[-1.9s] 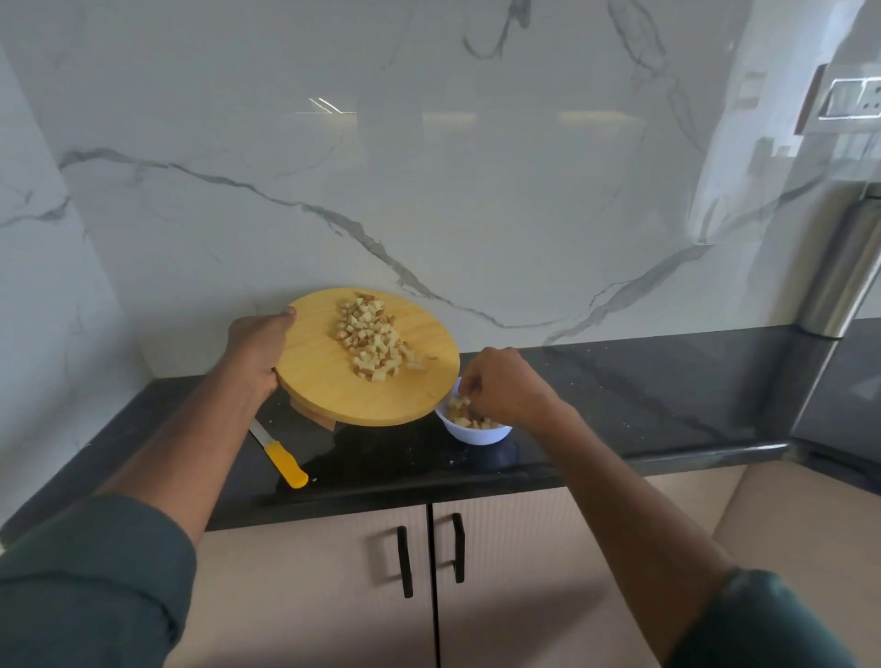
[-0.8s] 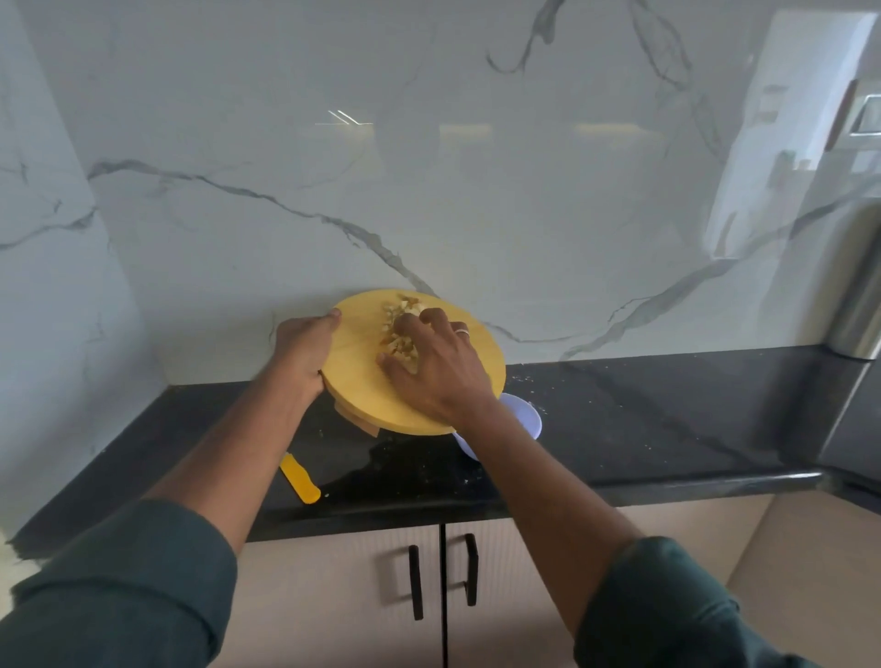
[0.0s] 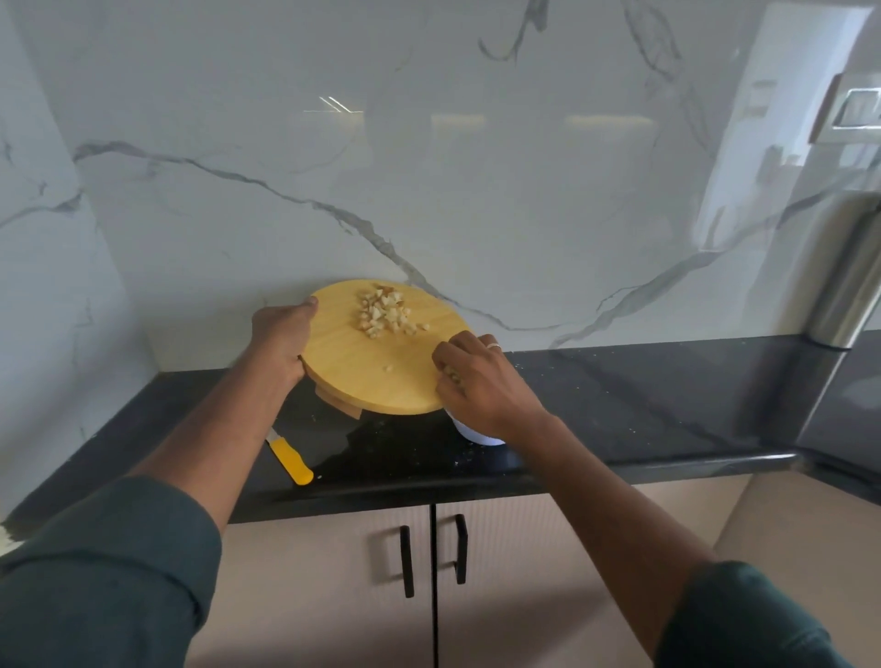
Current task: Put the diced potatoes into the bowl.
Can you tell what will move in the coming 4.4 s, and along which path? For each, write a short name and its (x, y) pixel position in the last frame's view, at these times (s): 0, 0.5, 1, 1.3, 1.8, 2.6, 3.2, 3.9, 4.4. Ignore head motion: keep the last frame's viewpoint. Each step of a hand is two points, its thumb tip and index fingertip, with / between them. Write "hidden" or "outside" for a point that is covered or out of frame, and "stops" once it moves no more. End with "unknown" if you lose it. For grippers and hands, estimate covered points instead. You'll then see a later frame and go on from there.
round wooden cutting board: (387, 347) (385, 342) (385, 349) (395, 347) (403, 349) (413, 350) (412, 351) (389, 342) (379, 351)
diced potatoes: (384, 313) (380, 308) (381, 314) (390, 313) (399, 312) (397, 297) (433, 341) (477, 393) (482, 401)
left hand: (321, 297)/(317, 313) (314, 297)/(309, 312) (314, 304)/(309, 320) (324, 301)/(322, 317) (335, 298)/(336, 312) (344, 295)/(345, 304) (344, 294)/(343, 306) (322, 292)/(322, 307) (308, 300)/(307, 315)
right hand: (443, 374)/(440, 371) (480, 391)/(472, 390) (477, 391)/(472, 392) (501, 352)/(486, 349) (451, 314)/(437, 302) (382, 302)/(384, 287) (408, 323)/(400, 324) (460, 359)/(451, 357) (480, 371)/(466, 372)

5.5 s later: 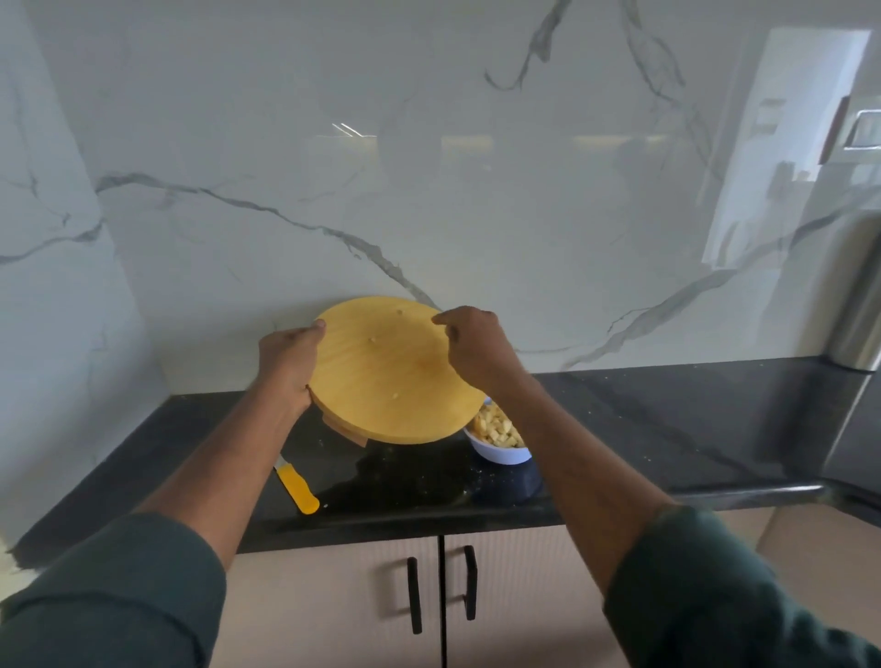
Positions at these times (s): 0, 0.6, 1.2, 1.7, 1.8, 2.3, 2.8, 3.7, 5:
round wooden cutting board: (396, 369) (399, 370) (392, 375) (376, 394) (372, 398) (382, 413) (421, 419) stops
diced potatoes: (497, 427) (497, 427) (497, 427) (497, 427) (497, 427) (518, 416) (544, 395) stops
small pale blue bowl: (501, 437) (501, 437) (501, 437) (501, 437) (501, 437) (520, 425) (547, 404) stops
yellow-handled knife: (292, 481) (292, 481) (292, 481) (292, 481) (292, 481) (292, 481) (292, 481) (271, 471) (472, 406)
left hand: (327, 322)/(326, 336) (330, 323)/(330, 333) (319, 332)/(315, 347) (301, 359)/(296, 376) (299, 365)/(291, 381) (312, 385)/(303, 399) (335, 378)/(337, 403) (229, 431)/(244, 440) (368, 459)/(344, 412)
right hand: (460, 331)/(438, 318) (391, 343)/(388, 354) (504, 396)/(498, 400) (520, 387)/(506, 390) (525, 384)/(508, 387) (561, 401)/(551, 402) (586, 377)/(580, 384) (282, 484)/(292, 467) (522, 409)/(521, 429)

